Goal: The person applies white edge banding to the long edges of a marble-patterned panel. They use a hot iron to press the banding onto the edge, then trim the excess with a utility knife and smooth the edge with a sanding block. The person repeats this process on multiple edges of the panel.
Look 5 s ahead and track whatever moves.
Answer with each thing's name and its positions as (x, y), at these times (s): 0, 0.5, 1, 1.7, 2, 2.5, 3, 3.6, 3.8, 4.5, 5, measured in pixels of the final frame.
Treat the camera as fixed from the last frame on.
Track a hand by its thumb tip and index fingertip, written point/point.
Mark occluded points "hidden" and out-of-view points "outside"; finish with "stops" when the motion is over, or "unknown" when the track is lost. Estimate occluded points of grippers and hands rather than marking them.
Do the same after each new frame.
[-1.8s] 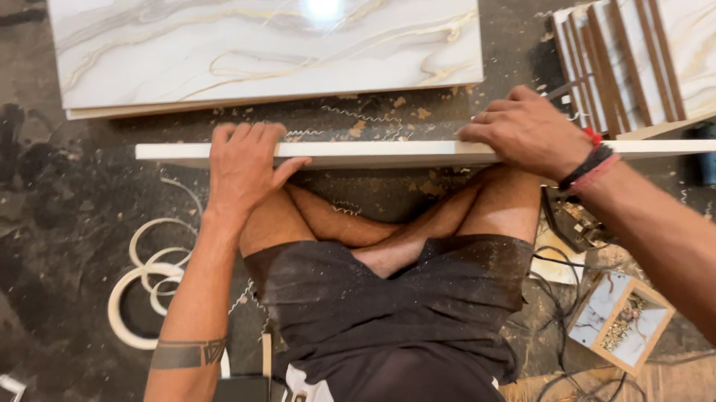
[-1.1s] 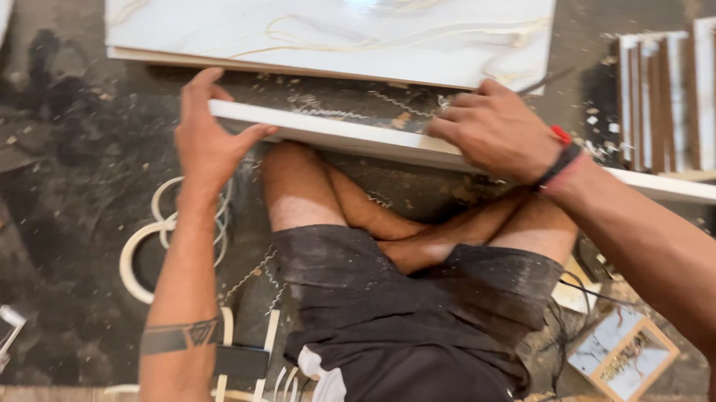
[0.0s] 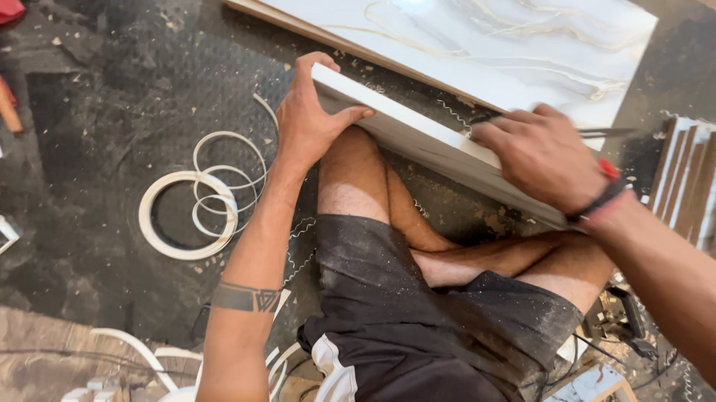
white marble panel with thin gold veins: (481, 179) (471, 174) (467, 165) (564, 216) (562, 217) (512, 218) (484, 241) (507, 262) (502, 261) (571, 203) (702, 255)
flat slotted metal blade: (587, 133) (507, 83) (466, 62) (476, 346) (486, 346) stops
left hand: (371, 112)/(327, 63) (375, 114)/(325, 51) (368, 114)/(288, 26) (504, 195)/(517, 173) (438, 167)/(449, 147) (283, 95)/(275, 72) (283, 126)/(265, 119) (277, 147)/(258, 156) (262, 149)/(249, 154) (383, 137)/(372, 124) (485, 251)/(488, 220)
right hand: (496, 131)/(471, 131) (412, 89)/(403, 93) (376, 41)/(363, 31) (487, 320)/(488, 306) (617, 257)/(643, 231) (585, 277)/(583, 268) (521, 330)/(525, 310) (599, 369)/(603, 369) (588, 352)/(590, 341) (622, 278)/(613, 261) (572, 292)/(560, 277)

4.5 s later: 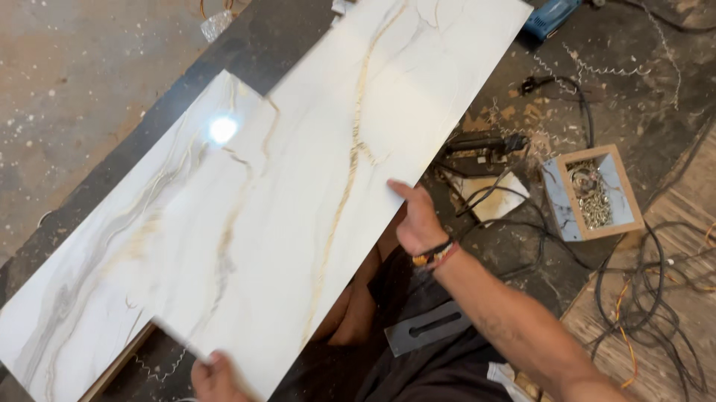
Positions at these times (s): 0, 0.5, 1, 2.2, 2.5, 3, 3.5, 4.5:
white marble panel with thin gold veins: (330, 184) (389, 109) outside (416, 18) stops
marble panel with wide grey and gold veins: (117, 246) (117, 246) (117, 246) (117, 246) (159, 227) (156, 240) (174, 308) hidden
left hand: (196, 352)/(195, 344) (319, 303)/(304, 278) (309, 333)/(287, 308) (307, 353)/(305, 344) (300, 363)/(299, 354) (307, 358)/(303, 347) (173, 331)/(147, 334) outside
right hand: (394, 179)/(388, 169) (380, 241)/(376, 233) (468, 21)/(457, 29) (311, 242)/(275, 211) (282, 219)/(248, 201) (270, 192)/(227, 206) (311, 217)/(273, 216) unknown

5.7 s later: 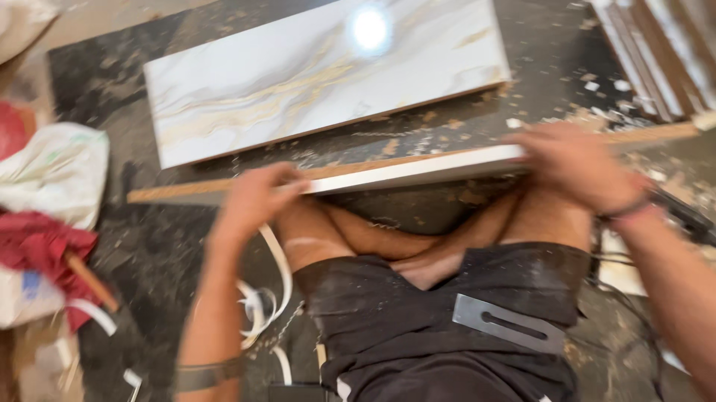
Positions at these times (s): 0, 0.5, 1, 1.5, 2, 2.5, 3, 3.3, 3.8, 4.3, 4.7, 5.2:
marble panel with wide grey and gold veins: (414, 170) (392, 167) (398, 173) (372, 176) (425, 165) (400, 162) (380, 163) (373, 166) (355, 171) (354, 170) (362, 168) (356, 172)
roll of white edge banding: (252, 313) (230, 313) (227, 313) hidden hidden hidden hidden (226, 311) stops
old black electric iron: (677, 218) (677, 218) (677, 218) (677, 218) (673, 216) (678, 225) outside outside (655, 123) (612, 125) outside (568, 132)
left hand: (305, 186)/(299, 179) (136, 150)/(133, 167) (240, 141)/(239, 145) (610, 154)/(625, 132) (613, 143)/(619, 132) (623, 137)/(620, 128) (621, 139)/(618, 132) (623, 137)/(619, 127) (555, 141)/(543, 127) (519, 146)/(500, 139) (519, 146)/(500, 137) (499, 145)/(479, 144)

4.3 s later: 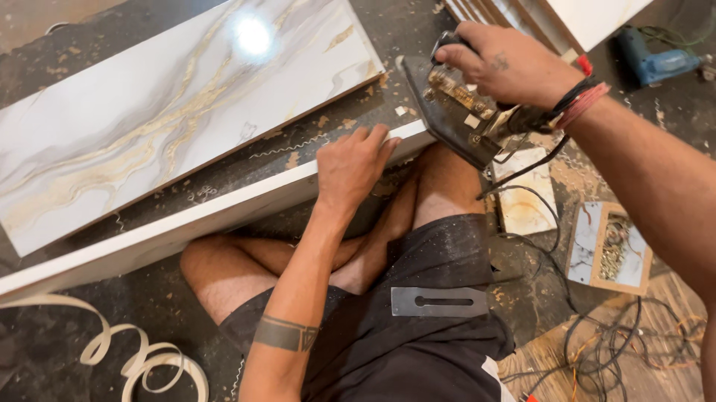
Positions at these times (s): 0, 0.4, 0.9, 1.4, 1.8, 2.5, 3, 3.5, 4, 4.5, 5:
marble panel with wide grey and gold veins: (246, 203) (255, 199) (250, 204) (263, 200) (267, 196) (256, 198) (256, 200) (270, 195) (238, 208) (266, 193) (289, 186)
old black electric iron: (459, 109) (546, 77) (427, 123) (321, 160) (284, 172) (537, 79) (428, 117) (290, 179) (489, 98) (564, 164) (584, 240)
left hand: (397, 140)/(380, 137) (398, 140)/(380, 134) (379, 143)/(364, 145) (269, 191)/(257, 177) (263, 190)/(253, 187) (262, 194)/(254, 194) (266, 194)/(252, 197) (263, 196)/(250, 195) (259, 197)/(248, 195) (253, 196)/(238, 195) (270, 201)/(247, 185)
right hand: (447, 52)/(463, 59) (550, 5)/(563, 18) (406, 65)/(435, 72) (298, 105)/(328, 99) (255, 117)/(281, 122) (557, 4)/(557, 24) (430, 59)/(440, 77) (263, 142)/(285, 145) (501, 49)/(503, 56) (573, 139)/(569, 143) (577, 222)/(576, 221)

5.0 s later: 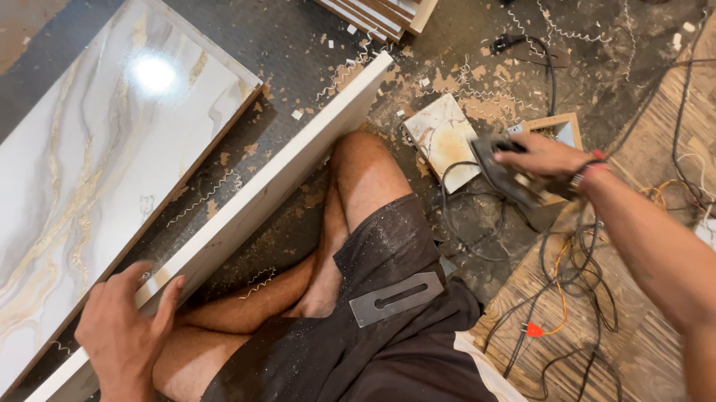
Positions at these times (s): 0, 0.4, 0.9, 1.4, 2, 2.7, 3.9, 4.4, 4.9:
marble panel with wide grey and gold veins: (196, 251) (178, 263) (178, 266) (176, 273) (166, 278) (205, 255) (197, 247) (195, 255) (174, 273)
old black electric iron: (512, 170) (439, 123) (424, 129) stops
left hand: (181, 276)/(147, 272) (187, 261)/(163, 257) (195, 260)/(172, 261) (195, 260)/(174, 260) (195, 257)/(171, 262) (318, 94)/(293, 100) (183, 195)/(180, 203) (317, 128)/(311, 104) (210, 257)/(178, 261)
right hand: (498, 157)/(500, 154) (420, 120)/(425, 104) (367, 79)/(367, 54) (346, 10)/(349, 14) (171, 228)/(163, 192) (339, 15)/(323, 48) outside/(343, 35) (312, 13)/(326, 42) (152, 249)/(149, 216)

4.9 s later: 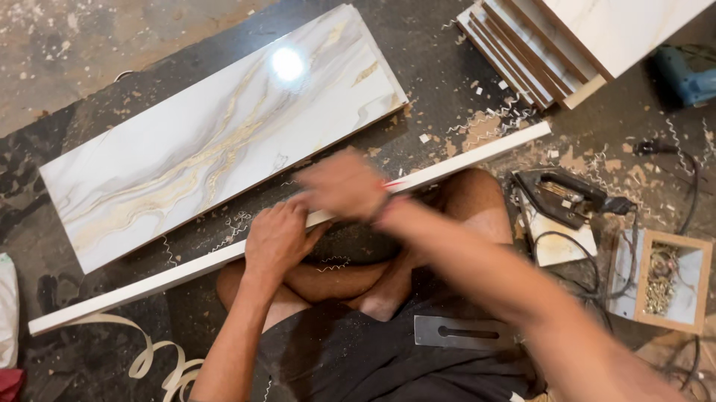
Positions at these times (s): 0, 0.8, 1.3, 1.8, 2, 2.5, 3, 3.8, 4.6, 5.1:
marble panel with wide grey and gold veins: (296, 227) (283, 228) (284, 234) (288, 234) (290, 230) (285, 232) (279, 233) (300, 215) (497, 144) (474, 146)
old black electric iron: (559, 199) (559, 199) (559, 199) (559, 199) (559, 199) (559, 199) (559, 199) (559, 199) (548, 192) (544, 210)
left hand: (324, 227)/(300, 219) (320, 225)/(296, 215) (321, 229)/(300, 211) (322, 229)/(300, 212) (322, 230)/(302, 211) (319, 229)/(297, 218) (318, 228)/(291, 220) (280, 232)/(251, 221) (438, 165)/(429, 151) (436, 161)/(426, 148)
right hand: (295, 200)/(300, 174) (541, 81)/(516, 104) (552, 123)/(548, 129) (555, 113)/(566, 119) (546, 80)/(557, 100) (293, 199)/(296, 175) (519, 71)/(486, 98) (429, 169)/(423, 151) (554, 185)/(563, 173) (548, 186)/(558, 181)

